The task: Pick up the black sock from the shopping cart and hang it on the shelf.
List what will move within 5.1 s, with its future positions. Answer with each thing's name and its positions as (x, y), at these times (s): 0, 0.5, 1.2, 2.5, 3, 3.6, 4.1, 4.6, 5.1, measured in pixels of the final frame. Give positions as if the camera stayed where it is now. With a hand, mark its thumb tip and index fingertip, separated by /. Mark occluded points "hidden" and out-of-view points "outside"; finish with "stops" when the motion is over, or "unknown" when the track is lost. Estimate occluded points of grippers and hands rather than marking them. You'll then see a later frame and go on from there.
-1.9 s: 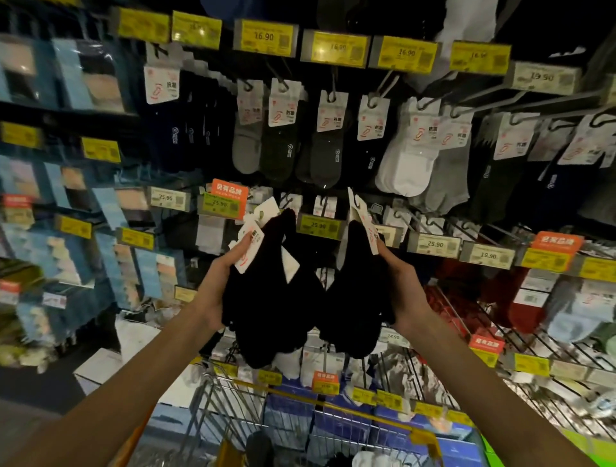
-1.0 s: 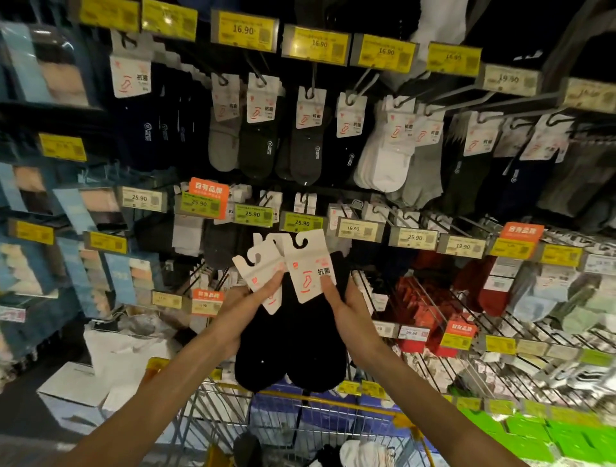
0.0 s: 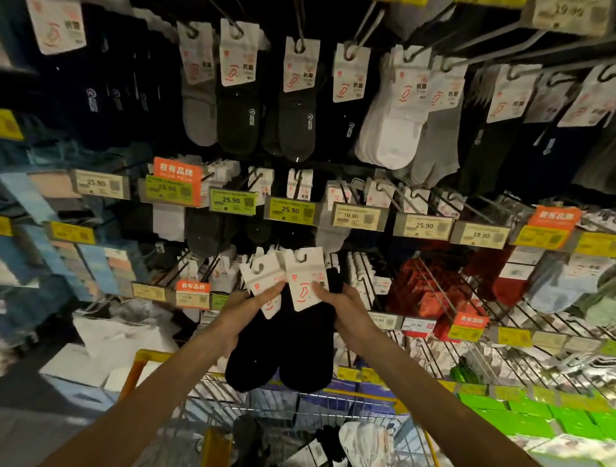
black sock pack with white hang tag: (308, 327) (295, 277) (287, 271) (289, 239) (293, 220) (298, 196) stops
black sock pack with white hang tag: (258, 329) (238, 301) (236, 295) (240, 289) (253, 287) (262, 295) (288, 312) (281, 307) (274, 282)
left hand: (284, 288)/(284, 288) (254, 262)/(253, 268) (252, 257)/(251, 264) (256, 257)/(255, 261) (270, 252)/(267, 254) (269, 250)/(271, 259) (296, 263)/(304, 271) (296, 256)/(301, 270) (278, 252)/(283, 264)
right hand: (311, 286)/(308, 280) (300, 251)/(303, 239) (295, 247)/(300, 233) (316, 220)/(311, 218) unknown

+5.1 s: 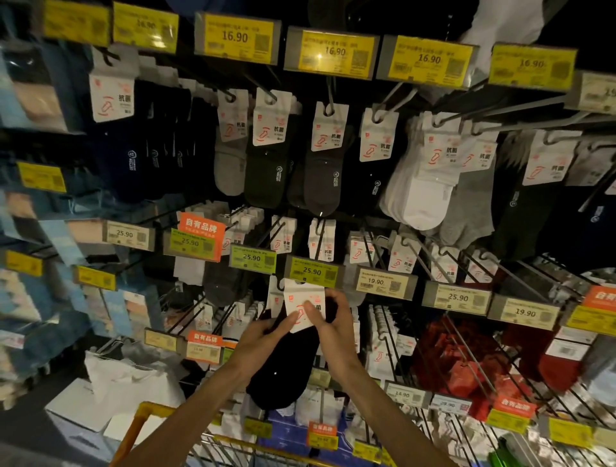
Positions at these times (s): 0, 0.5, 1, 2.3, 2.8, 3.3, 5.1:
black sock pack with white hang tag: (291, 347) (298, 339) (300, 342) (306, 309) (313, 284) (319, 264) (327, 250)
black sock pack with white hang tag: (267, 351) (274, 345) (276, 349) (253, 335) (265, 328) (290, 327) (308, 296)
left hand: (297, 315)/(301, 325) (305, 304)/(307, 319) (304, 312)/(305, 324) (265, 317)/(265, 320) (271, 319)/(277, 314) (287, 326)/(292, 304) (299, 301)/(297, 276)
right hand: (304, 304)/(316, 293) (315, 293)/(325, 283) (315, 295)/(316, 290) (308, 300)/(299, 294) unknown

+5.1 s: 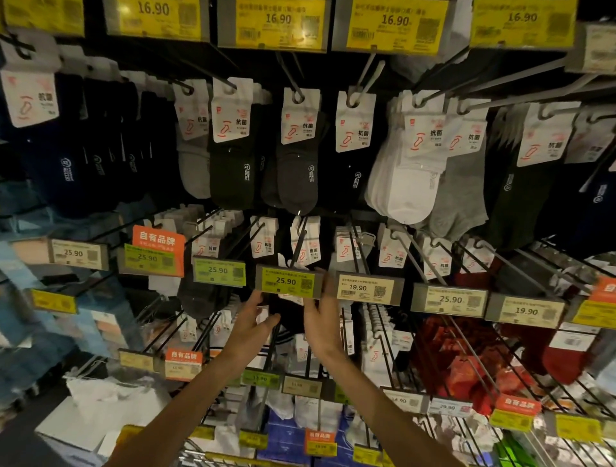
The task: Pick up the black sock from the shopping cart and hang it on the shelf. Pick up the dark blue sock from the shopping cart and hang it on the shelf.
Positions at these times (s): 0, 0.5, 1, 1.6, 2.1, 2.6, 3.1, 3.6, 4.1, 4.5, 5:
black sock pack with white hang tag: (287, 308) (286, 305) (305, 293) (297, 282) hidden hidden hidden hidden hidden hidden hidden
left hand: (279, 312)/(275, 285) (270, 312)/(267, 289) (279, 306)/(279, 293) (276, 387)/(287, 362) outside outside outside outside outside outside outside
right hand: (303, 286)/(304, 271) (290, 291)/(282, 295) (311, 296)/(314, 308) (336, 376)/(322, 369) outside outside outside outside outside outside outside

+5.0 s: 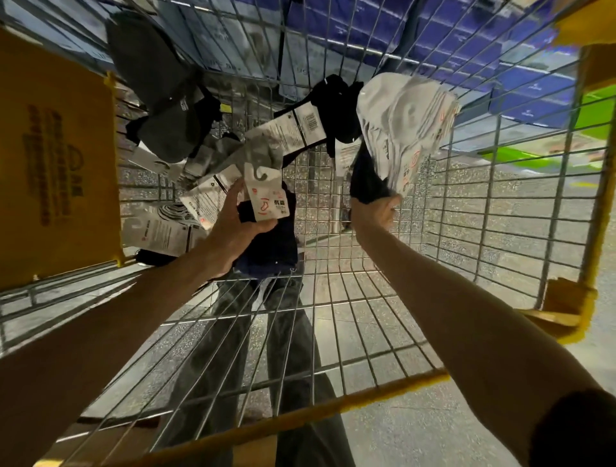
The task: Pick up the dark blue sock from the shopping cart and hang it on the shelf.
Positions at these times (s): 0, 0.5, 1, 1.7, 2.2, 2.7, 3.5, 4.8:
dark blue sock pack with white hang tag: (267, 229) (222, 219) hidden hidden (32, 78) hidden hidden hidden
dark blue sock pack with white hang tag: (366, 178) (321, 214) (266, 208) (250, 226) (242, 214) (223, 226) (242, 167) hidden
black sock pack with white hang tag: (340, 109) (340, 109) (340, 109) (340, 109) (332, 108) (313, 206) (359, 124) hidden
left hand: (275, 226)/(251, 179) (249, 229)/(217, 173) (203, 175)/(240, 185) (256, 214)/(254, 213) (248, 200)/(247, 186) (232, 214)/(227, 200) (229, 132)/(227, 127) unknown
right hand: (352, 202)/(387, 196) (322, 227)/(323, 224) (300, 234)/(277, 230) (258, 271)/(262, 256) (330, 126)/(321, 74) (309, 220)/(305, 185) (394, 161)/(367, 171) unknown

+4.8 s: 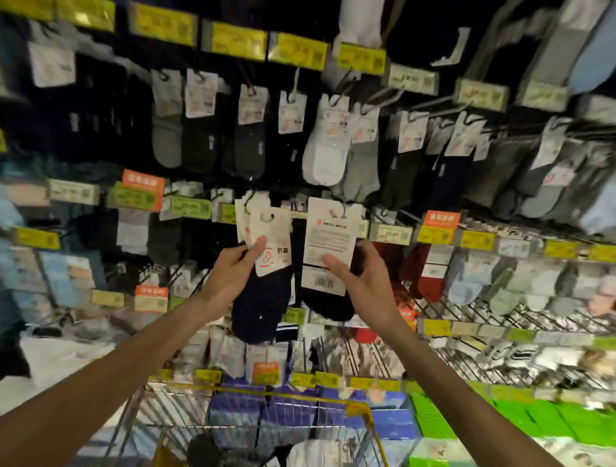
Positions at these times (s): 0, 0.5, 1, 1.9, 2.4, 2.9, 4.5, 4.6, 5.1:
dark blue sock pack with white hang tag: (265, 279) (276, 268) (241, 278) (195, 308) (196, 312) (192, 287) (214, 276) (214, 276) (257, 300)
black sock pack with white hang tag: (330, 265) (300, 260) (272, 247) (229, 297) (242, 305) (246, 264) (253, 250) (252, 248) (249, 236)
left hand: (265, 243)/(275, 253) (267, 212)/(281, 230) (259, 200)/(271, 216) (215, 251)/(215, 264) (218, 273)/(216, 276) (208, 256)/(203, 254) (226, 249)/(222, 249) (225, 247)/(222, 249) (269, 256)/(272, 270)
right hand: (328, 257)/(339, 248) (265, 223)/(289, 213) (274, 243)/(303, 200) (225, 264)/(224, 274) (238, 276)/(244, 280) (248, 248)/(250, 240) (257, 239)/(265, 235) (256, 238)/(269, 230) (269, 276)/(277, 271)

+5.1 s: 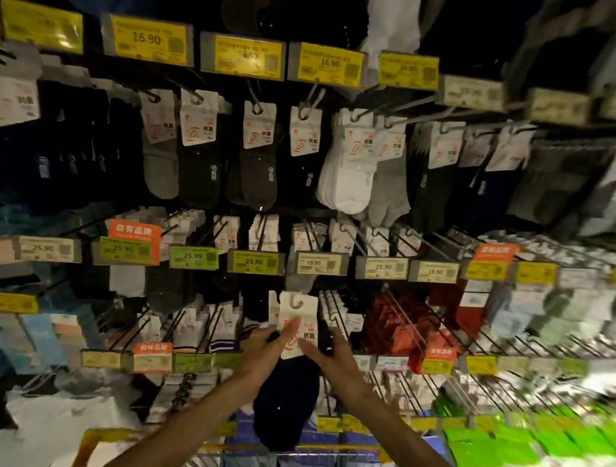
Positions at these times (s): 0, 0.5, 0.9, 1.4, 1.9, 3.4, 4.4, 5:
dark blue sock pack with white hang tag: hidden (323, 374) (348, 381) (340, 355) (339, 344) (344, 332) (333, 315) (340, 332)
dark blue sock pack with white hang tag: (287, 377) (424, 410) (429, 415) (393, 343) (381, 329) (384, 325) (372, 289) (367, 295)
left hand: (299, 318)/(303, 337) (327, 362)/(336, 346) (350, 369)/(337, 330) (344, 344)/(337, 329) (339, 325)/(333, 311) (368, 299)/(367, 299) (335, 301)/(339, 288) (337, 326)/(328, 284)
right hand: (300, 342)/(307, 332) (448, 378)/(443, 366) (444, 377)/(431, 367) (398, 312)/(396, 307) (384, 300)/(381, 290) (393, 292)/(396, 278) (380, 273)/(383, 263) (368, 290)/(361, 286)

